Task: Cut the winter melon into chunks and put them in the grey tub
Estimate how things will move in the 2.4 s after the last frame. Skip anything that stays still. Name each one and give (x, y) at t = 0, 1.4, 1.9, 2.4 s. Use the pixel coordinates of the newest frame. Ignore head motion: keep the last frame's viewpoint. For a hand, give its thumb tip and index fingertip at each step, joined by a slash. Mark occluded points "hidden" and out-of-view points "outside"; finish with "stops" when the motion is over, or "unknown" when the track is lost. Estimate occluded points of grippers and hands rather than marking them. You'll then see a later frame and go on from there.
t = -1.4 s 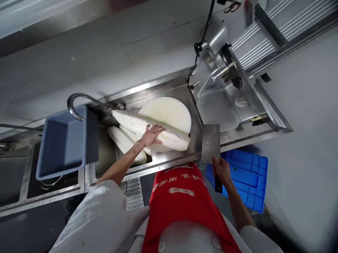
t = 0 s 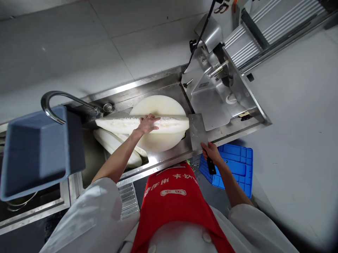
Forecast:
long peeled winter melon slab: (143, 125) (145, 129) (154, 131) (161, 131)
steel cleaver with black handle: (198, 132) hidden (183, 125) (183, 127)
left hand: (158, 127)/(160, 119) (113, 123)/(109, 123) (118, 133)/(115, 134) (124, 137)/(121, 137)

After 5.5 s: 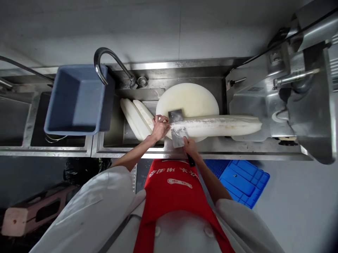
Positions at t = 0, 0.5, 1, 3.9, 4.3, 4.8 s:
long peeled winter melon slab: (210, 126) (209, 127) (206, 127) (203, 130) (203, 126) (181, 125)
steel cleaver with black handle: (178, 128) (168, 132) (157, 136) (240, 170) (257, 171) (245, 146)
left hand: (169, 127)/(170, 128) (169, 127)/(169, 128) (171, 111)/(172, 110) (173, 135)/(175, 128) (197, 138)/(206, 119) (174, 135)/(182, 119)

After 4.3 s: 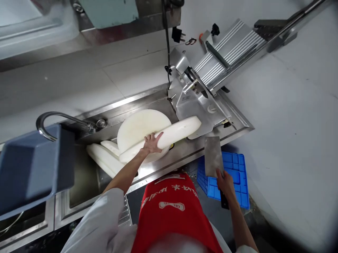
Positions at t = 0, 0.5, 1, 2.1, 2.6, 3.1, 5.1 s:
long peeled winter melon slab: (161, 139) (141, 147) (136, 149) (136, 149) (135, 149) (139, 148) (141, 147)
steel cleaver with black handle: (213, 157) (195, 141) (186, 133) (177, 128) (174, 133) hidden hidden
left hand: (161, 151)/(162, 132) (140, 158)/(142, 140) (157, 150)/(159, 139) (155, 148)/(159, 139) (148, 149)/(152, 141) (146, 150)/(150, 141) (111, 153)/(109, 153)
right hand: (216, 169)/(219, 177) (199, 151)/(202, 158) (193, 142)/(197, 146) (183, 137)/(187, 142) (179, 140)/(183, 145) unknown

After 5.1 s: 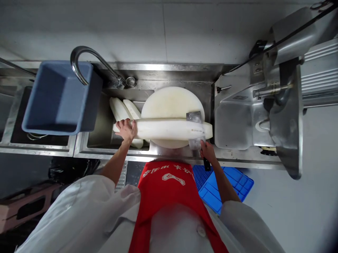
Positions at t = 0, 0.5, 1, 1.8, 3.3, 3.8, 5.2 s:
long peeled winter melon slab: (163, 129) (163, 129) (162, 129) (160, 130) (160, 142) (159, 143) (163, 138)
steel cleaver with black handle: hidden (194, 130) (201, 134) (215, 144) (173, 134) (174, 129) (197, 120)
left hand: (133, 121)/(131, 120) (134, 120)/(130, 119) (135, 120)/(130, 119) (135, 120)/(130, 119) (134, 154)/(139, 148) (132, 154)/(138, 147) (133, 148)/(135, 141)

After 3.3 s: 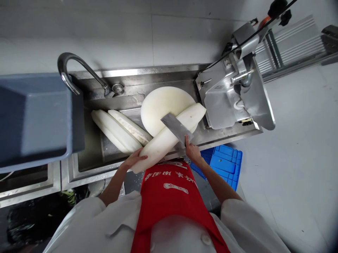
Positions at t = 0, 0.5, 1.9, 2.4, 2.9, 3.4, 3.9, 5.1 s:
long peeled winter melon slab: (168, 138) (168, 138) (169, 134) (182, 122) (182, 122) (182, 122) (180, 121) hidden
steel cleaver with black handle: (177, 128) (176, 124) (200, 107) (207, 120) (195, 124) (192, 128) (190, 127) hidden
left hand: (148, 157)/(148, 151) (148, 156)/(148, 150) (146, 150)/(142, 146) (165, 143)/(157, 141) (166, 133)/(164, 133) (178, 126)/(180, 122) (177, 125)/(180, 123) unknown
right hand: (188, 148)/(187, 136) (190, 144)/(189, 132) (202, 129)/(205, 132) (205, 131)/(207, 136) (193, 131)/(195, 137) (189, 138)/(190, 143) (187, 134)/(190, 140) unknown

